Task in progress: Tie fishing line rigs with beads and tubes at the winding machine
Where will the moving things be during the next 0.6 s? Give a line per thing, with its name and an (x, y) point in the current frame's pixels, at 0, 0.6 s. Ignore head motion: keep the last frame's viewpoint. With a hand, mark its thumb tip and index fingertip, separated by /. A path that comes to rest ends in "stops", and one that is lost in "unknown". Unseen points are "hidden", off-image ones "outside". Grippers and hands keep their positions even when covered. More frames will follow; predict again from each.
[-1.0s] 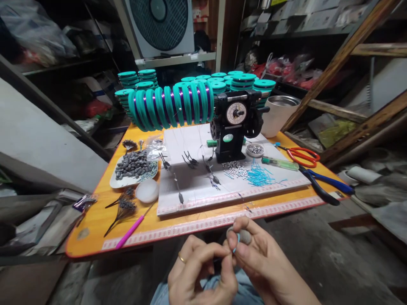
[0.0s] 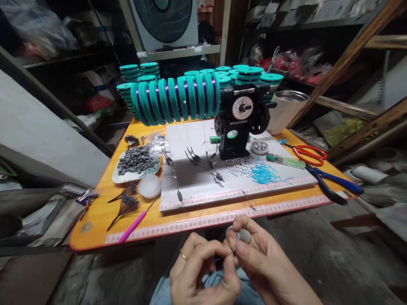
fishing line rig with sinker: (179, 196) (188, 192)

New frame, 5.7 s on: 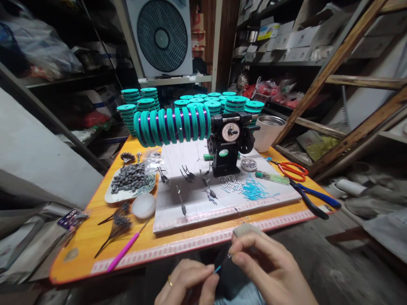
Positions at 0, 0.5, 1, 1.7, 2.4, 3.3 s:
fishing line rig with sinker: (184, 209) (184, 209) (181, 205) (163, 202) (165, 200) (174, 198)
small blue tube: hidden (219, 272) (206, 245) (193, 219) (195, 216) (198, 215)
right hand: (231, 251)/(232, 262) (221, 268)/(227, 274) (230, 232)/(225, 237) (221, 225)/(213, 208) (221, 223)/(212, 209) (243, 221)/(233, 208)

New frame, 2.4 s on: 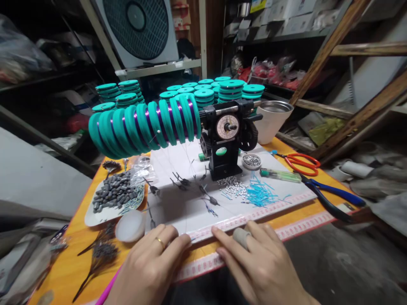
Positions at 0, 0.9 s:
fishing line rig with sinker: (153, 224) (164, 219)
right hand: (224, 246)/(212, 227) (251, 238)/(238, 221)

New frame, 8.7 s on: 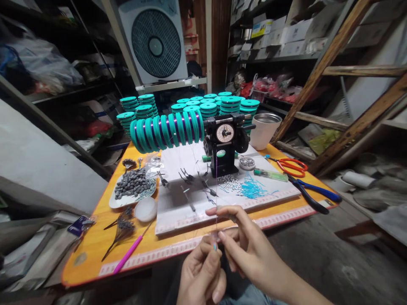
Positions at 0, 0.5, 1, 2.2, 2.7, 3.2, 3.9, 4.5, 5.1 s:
fishing line rig with sinker: (193, 207) (200, 205) (208, 202) (216, 196) (201, 211) (198, 218) (212, 195) (211, 210) (210, 208)
small blue tube: (215, 246) (224, 253) hidden (247, 251) hidden hidden hidden (230, 252) (227, 256)
purple thread: (217, 191) (220, 204) (222, 178) (229, 189) (224, 185) (222, 189) (223, 174) (227, 189) (225, 190)
left hand: (218, 252)/(220, 264) (225, 251)/(223, 267) (218, 256)/(234, 251) (250, 250)/(253, 262) (214, 257)/(229, 255) (224, 251)/(219, 269) (228, 259)/(246, 253) (225, 251)/(230, 266) (225, 257)/(224, 271)
right hand: (220, 234)/(215, 219) (246, 261)/(227, 254) (222, 227)/(209, 236) (273, 258)/(253, 250) (235, 245)/(225, 254) (239, 256)/(229, 272) (223, 224)/(218, 234) (231, 262)/(232, 261) (232, 274)/(234, 269)

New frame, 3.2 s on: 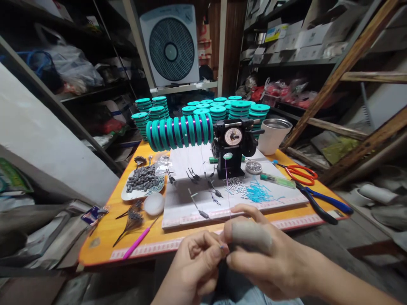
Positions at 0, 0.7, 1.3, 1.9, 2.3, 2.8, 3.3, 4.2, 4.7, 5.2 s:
fishing line rig with sinker: (203, 213) (217, 193) (215, 207) (214, 205) (217, 193) (216, 203) (208, 207) (214, 206) (209, 207) (215, 203)
small blue tube: hidden hidden (232, 247) (229, 251) (228, 252) (226, 254) (224, 254) (225, 253) (225, 252) hidden
purple thread: (228, 188) (229, 174) (232, 189) (230, 190) (228, 175) (228, 187) (227, 191) (229, 190) (228, 190) (228, 176)
left hand: (226, 245)/(221, 262) (229, 255)/(247, 249) (227, 247)/(231, 260) (227, 250)/(225, 265) (222, 256)/(235, 258) (227, 250)/(224, 267) (225, 250)/(220, 266) (228, 251)/(225, 268) (222, 251)/(219, 266) (221, 257)/(234, 254)
right hand: (241, 251)/(230, 264) (226, 220)/(221, 228) (232, 255)/(233, 256) (233, 268)/(235, 263) (224, 222)/(216, 229) (228, 264)/(230, 263) (230, 262)/(232, 263) (226, 273)/(233, 268) (233, 261)/(233, 268) (216, 225)/(217, 237)

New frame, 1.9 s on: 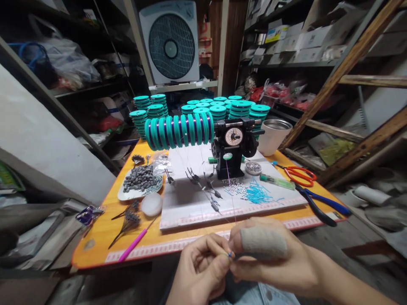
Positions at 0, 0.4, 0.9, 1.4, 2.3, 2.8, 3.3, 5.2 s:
fishing line rig with sinker: (215, 207) (217, 194) (216, 204) (208, 208) (215, 207) (209, 208) (216, 204) (212, 211)
purple thread: (231, 191) (229, 175) (229, 188) (228, 192) (230, 191) (228, 191) (229, 177) (235, 195)
left hand: (229, 254)/(225, 268) (222, 259)/(236, 261) (228, 253)/(225, 271) (226, 254)/(220, 270) (228, 254)/(225, 272) (223, 254)/(219, 269) (221, 260)/(234, 257) (220, 220)/(225, 225)
right hand: (233, 272)/(236, 267) (225, 225)/(217, 232) (229, 268)/(231, 267) (231, 266)/(233, 267) (227, 277)/(234, 272) (234, 264)/(234, 272) (217, 227)/(217, 239) (232, 242)/(228, 239)

